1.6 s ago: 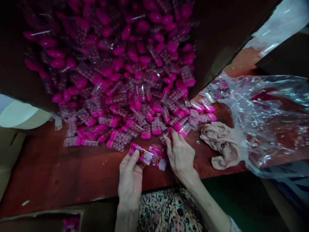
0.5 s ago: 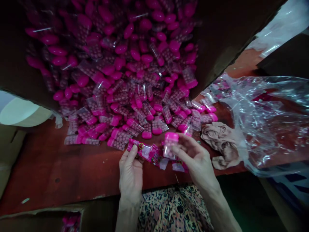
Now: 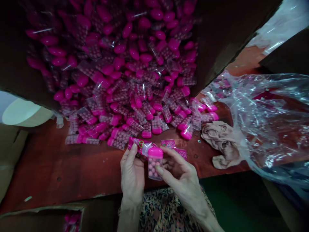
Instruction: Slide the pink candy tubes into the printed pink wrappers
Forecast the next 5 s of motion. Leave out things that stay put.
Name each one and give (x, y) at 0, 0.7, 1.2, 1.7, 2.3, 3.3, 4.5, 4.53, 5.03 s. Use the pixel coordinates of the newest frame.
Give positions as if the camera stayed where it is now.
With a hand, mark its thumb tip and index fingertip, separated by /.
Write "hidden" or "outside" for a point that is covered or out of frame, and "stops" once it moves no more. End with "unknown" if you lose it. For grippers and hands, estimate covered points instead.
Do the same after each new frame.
pink-capped candy tube: (155, 163) (156, 165) (157, 159) (156, 159) (156, 161) (153, 155) stops
printed pink wrapper: (140, 147) (146, 145) (147, 141) (148, 141) (148, 146) (144, 144) (145, 147) stops
left hand: (136, 143)/(137, 143) (144, 142)/(144, 142) (151, 146)/(147, 139) (151, 150)/(152, 143) (153, 156)/(156, 152) (148, 147)/(152, 145) (148, 151)/(152, 153) (148, 151)/(152, 153) (151, 158)/(155, 161)
right hand: (157, 165)/(160, 148) (161, 166)/(160, 148) (161, 162)/(160, 149) (161, 161)/(159, 152) (162, 161)/(157, 152) (157, 163)/(153, 160) (154, 165)/(150, 164) (154, 165)/(150, 164) (155, 162)/(155, 169)

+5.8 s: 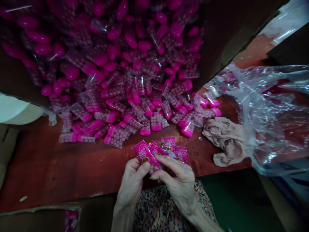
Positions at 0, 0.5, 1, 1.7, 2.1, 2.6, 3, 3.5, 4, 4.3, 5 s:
pink-capped candy tube: (150, 161) (132, 158) hidden hidden hidden hidden hidden hidden hidden hidden hidden
printed pink wrapper: (145, 155) (127, 156) hidden hidden hidden hidden hidden hidden hidden hidden hidden
printed pink wrapper: (155, 150) (155, 150) (155, 150) (161, 152) (157, 149) (160, 146) (165, 148) (170, 148) (167, 144) (158, 148) (140, 144)
left hand: (149, 161)/(151, 165) (129, 161)/(133, 160) unknown
right hand: (151, 168)/(152, 158) (163, 163)/(162, 146) (215, 148)/(224, 141) (165, 155)/(168, 150) (162, 153)/(165, 156) (165, 151)/(161, 153) (173, 148)/(169, 148) (164, 150)/(164, 150) (168, 147)/(160, 150) (162, 146)/(156, 151) (154, 131)/(149, 128)

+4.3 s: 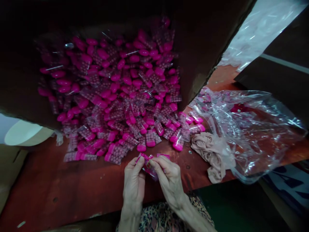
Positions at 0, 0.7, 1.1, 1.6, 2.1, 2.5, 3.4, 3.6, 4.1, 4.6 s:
pink-capped candy tube: (150, 139) (150, 139) (150, 139) (150, 139) (150, 139) (147, 140) (146, 164) (147, 166) (148, 168) (148, 169)
printed pink wrapper: (146, 161) (137, 157) (137, 158) (138, 161) (135, 164) (131, 161) (127, 158) (127, 158) (130, 158) (130, 158)
left hand: (145, 158)/(143, 157) (132, 151)/(130, 150) (136, 155)/(133, 155) (142, 161)/(140, 159) (129, 157)/(129, 157) (125, 157)/(122, 155) (120, 154)/(119, 155) (120, 155)/(119, 155) (124, 154)/(123, 155) (123, 154)/(123, 155)
right hand: (153, 160)/(149, 165) (146, 148)/(143, 145) (141, 153)/(142, 158) (140, 154)/(143, 160) (157, 137)/(148, 133) (154, 139)/(146, 135) (144, 167)/(146, 171) (146, 169)/(147, 173) (147, 171)/(149, 176) (146, 172)/(148, 177)

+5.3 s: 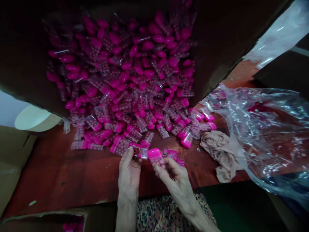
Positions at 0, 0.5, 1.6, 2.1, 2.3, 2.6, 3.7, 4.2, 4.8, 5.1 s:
printed pink wrapper: (139, 151) (140, 152) (144, 146) (149, 144) (152, 144) (153, 144) (162, 157) hidden hidden hidden
left hand: (132, 148)/(132, 147) (133, 146)/(134, 147) (149, 146)/(150, 145) (155, 150)/(159, 150) (160, 152)/(163, 153) (159, 152)/(160, 152) (166, 167)/(169, 169) unknown
right hand: (157, 165)/(156, 169) (156, 165)/(157, 170) (157, 164)/(156, 167) (158, 164)/(155, 166) (160, 164)/(157, 166) (161, 162)/(157, 162) (161, 173)/(161, 153) (206, 154)/(211, 142) (215, 151)/(217, 145) (162, 161)/(162, 161)

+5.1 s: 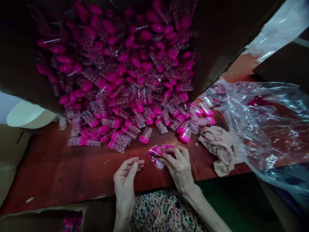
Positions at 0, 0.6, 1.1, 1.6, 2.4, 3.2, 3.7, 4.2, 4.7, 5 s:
pink-capped candy tube: (145, 135) (145, 135) (145, 135) (145, 135) (147, 139) (153, 154) (157, 149) (160, 149) (155, 152) (155, 152)
printed pink wrapper: (156, 156) (157, 155) (157, 156) (148, 157) (131, 149) (132, 146) (135, 144) (135, 149) (135, 146) (135, 146)
left hand: (136, 162)/(137, 159) (156, 155)/(157, 152) (154, 152)/(154, 156) (147, 154)/(147, 152) (128, 148)/(126, 145) (128, 144)/(130, 142) (131, 145)/(132, 141) (130, 145)/(130, 144) (129, 144)/(132, 143) (129, 143)/(132, 142)
right hand: (160, 156)/(160, 156) (163, 160)/(161, 152) (162, 159)/(156, 162) (155, 155)/(150, 159) (152, 142)/(151, 141) (154, 157)/(156, 151) (158, 151)/(158, 147) (160, 153)/(163, 148) (156, 156)/(159, 150) (157, 156)/(159, 151)

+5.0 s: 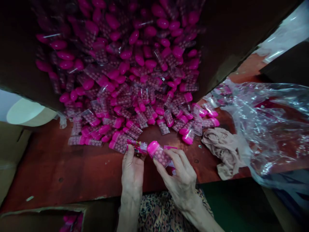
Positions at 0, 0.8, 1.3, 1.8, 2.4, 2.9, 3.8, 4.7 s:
pink-capped candy tube: (159, 154) (161, 152) (161, 153) (160, 154) (159, 156) (160, 155) (161, 153) (169, 152)
printed pink wrapper: (137, 147) (143, 145) (143, 144) (142, 143) (141, 140) (143, 142) (148, 139) (155, 137)
left hand: (132, 143)/(134, 142) (139, 143)/(141, 143) (146, 144)/(146, 142) (148, 144)/(150, 141) (146, 146)/(150, 143) (149, 145)/(153, 145) (154, 145)/(159, 145) (162, 145)/(164, 143)
right hand: (160, 158)/(162, 153) (162, 157)/(164, 151) (162, 157)/(163, 152) (162, 158)/(163, 152) (160, 159)/(164, 154) (161, 158)/(162, 154) (160, 156)/(164, 152) (166, 155)/(171, 150)

